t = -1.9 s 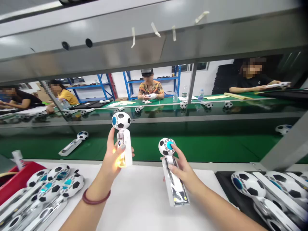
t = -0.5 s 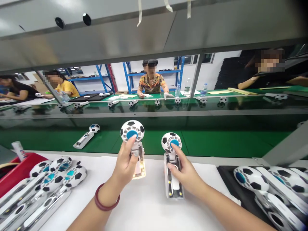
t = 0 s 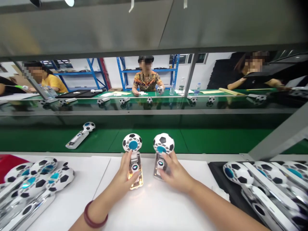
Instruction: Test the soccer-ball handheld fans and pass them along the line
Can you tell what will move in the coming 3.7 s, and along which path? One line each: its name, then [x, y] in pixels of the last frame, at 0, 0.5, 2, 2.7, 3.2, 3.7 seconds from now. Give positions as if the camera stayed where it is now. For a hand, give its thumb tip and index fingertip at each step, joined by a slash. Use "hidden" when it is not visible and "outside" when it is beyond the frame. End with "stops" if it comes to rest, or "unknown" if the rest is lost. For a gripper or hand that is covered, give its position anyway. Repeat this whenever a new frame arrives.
soccer-ball handheld fan: [162, 157] [160, 157] [160, 159] [158, 162] stops
left hand: [138, 168]/[131, 150] [137, 172]/[130, 151] [138, 173]/[130, 151] [139, 175]/[130, 151] [140, 177]/[130, 151] [140, 178]/[130, 151]
right hand: [161, 168]/[161, 153] [161, 167]/[157, 154] [161, 171]/[158, 150] [159, 174]/[158, 150] [159, 175]/[159, 149] [159, 178]/[156, 152]

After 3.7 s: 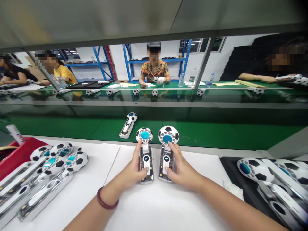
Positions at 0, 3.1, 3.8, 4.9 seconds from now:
soccer-ball handheld fan: [146, 155] [88, 121] [79, 126] hidden
soccer-ball handheld fan: [167, 154] [163, 115] [181, 104] [233, 79]
left hand: [150, 167]/[139, 141] [118, 123]/[126, 95] [94, 123]/[115, 98] [105, 133]/[107, 93]
right hand: [168, 168]/[166, 143] [153, 120]/[158, 117] [172, 124]/[172, 105] [204, 118]/[195, 98]

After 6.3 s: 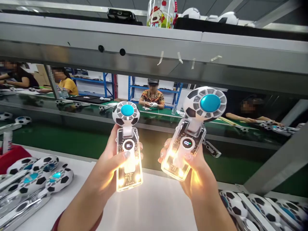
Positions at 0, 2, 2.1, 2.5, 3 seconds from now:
soccer-ball handheld fan: [128, 145] [133, 218] stops
soccer-ball handheld fan: [191, 133] [175, 138] [173, 139] [138, 161] [133, 168]
right hand: [184, 151]/[181, 135] [169, 155]/[167, 138] [168, 156]/[165, 139] [137, 174]/[137, 157] [127, 198]/[131, 163]

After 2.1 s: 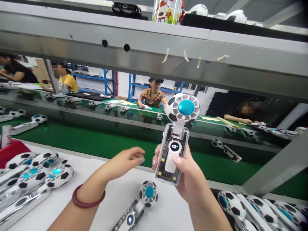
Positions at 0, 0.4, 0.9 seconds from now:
soccer-ball handheld fan: [176, 139] [140, 159] [134, 166]
right hand: [171, 156]/[168, 138] [139, 172]/[138, 155] [129, 196]/[132, 161]

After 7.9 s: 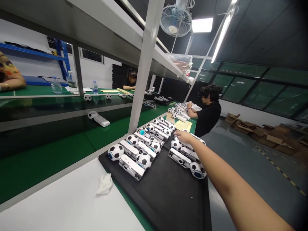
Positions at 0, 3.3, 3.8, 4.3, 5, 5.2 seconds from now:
soccer-ball handheld fan: hidden outside outside outside outside [24, 229]

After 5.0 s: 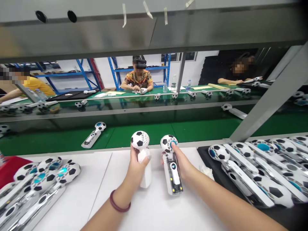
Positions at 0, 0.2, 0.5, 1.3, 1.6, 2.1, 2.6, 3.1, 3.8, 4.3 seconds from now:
soccer-ball handheld fan: [171, 164] [173, 160] [172, 150] [162, 159] [160, 161] stops
soccer-ball handheld fan: [143, 158] [141, 153] [147, 154] [142, 163] stops
left hand: [149, 154]/[136, 140] [147, 152]/[129, 138] [149, 161]/[136, 145] [147, 168]/[142, 157] [148, 172]/[143, 158] [149, 172]/[145, 157] [147, 173]/[144, 158] stops
right hand: [170, 142]/[163, 154] [174, 141]/[168, 148] [167, 156]/[169, 141] [163, 155]/[160, 153] [160, 166]/[158, 156] [158, 167]/[157, 155] [159, 167]/[158, 154] [158, 167]/[158, 155] [158, 172]/[158, 155] [158, 170]/[157, 155]

